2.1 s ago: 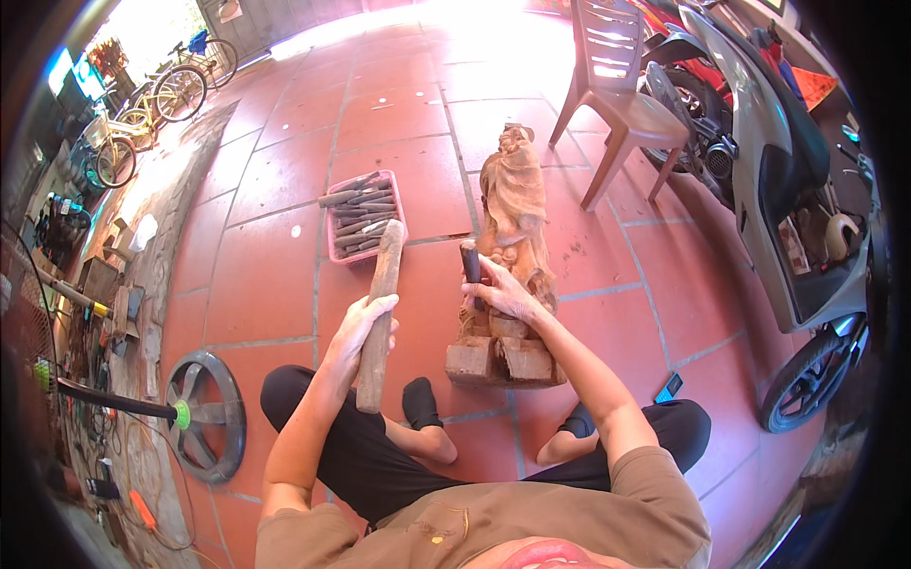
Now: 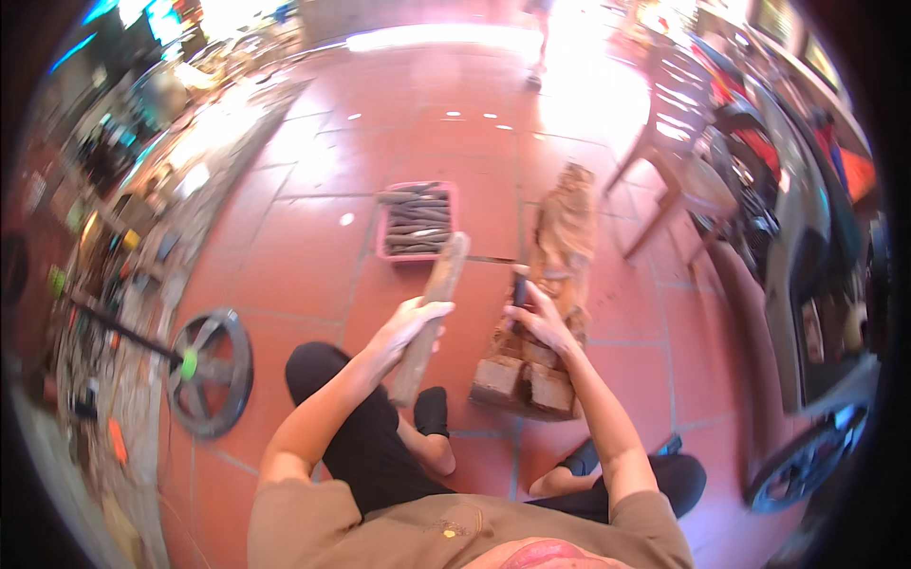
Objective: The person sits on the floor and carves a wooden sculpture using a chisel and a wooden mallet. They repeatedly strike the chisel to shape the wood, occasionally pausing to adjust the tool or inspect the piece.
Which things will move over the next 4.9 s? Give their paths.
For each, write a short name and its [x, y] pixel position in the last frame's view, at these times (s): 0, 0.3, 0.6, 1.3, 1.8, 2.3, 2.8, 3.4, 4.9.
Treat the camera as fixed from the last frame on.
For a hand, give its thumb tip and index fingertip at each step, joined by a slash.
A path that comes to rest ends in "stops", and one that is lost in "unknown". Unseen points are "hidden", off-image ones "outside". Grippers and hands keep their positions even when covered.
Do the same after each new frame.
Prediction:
wooden mallet: [430, 319] [437, 314] [441, 312] [449, 311] [447, 312] [450, 310] [449, 310] [449, 310] [448, 319]
left hand: [452, 307]/[445, 310] [456, 294]/[451, 302] [461, 292]/[455, 299] [466, 291]/[456, 294] [464, 293]/[456, 296] [466, 295]/[455, 296] [466, 295]/[457, 295] [466, 295]/[456, 297] [466, 299]/[454, 304]
right hand: [505, 310]/[508, 293] [516, 302]/[519, 291] stops

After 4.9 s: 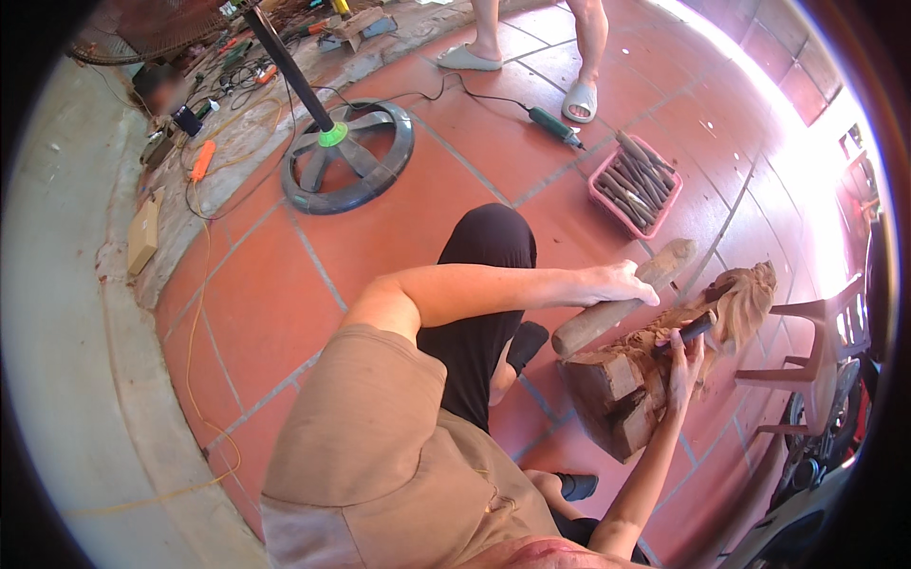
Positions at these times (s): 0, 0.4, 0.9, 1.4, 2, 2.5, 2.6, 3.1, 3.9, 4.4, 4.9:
wooden mallet: [625, 297] [632, 296] [645, 308] [643, 303] [644, 301] [644, 303] [644, 303] [645, 302] [643, 303] [636, 301] [644, 303]
left hand: [657, 298]/[635, 289] [662, 302]/[647, 286] [666, 330]/[658, 301] [665, 320]/[656, 295] stops

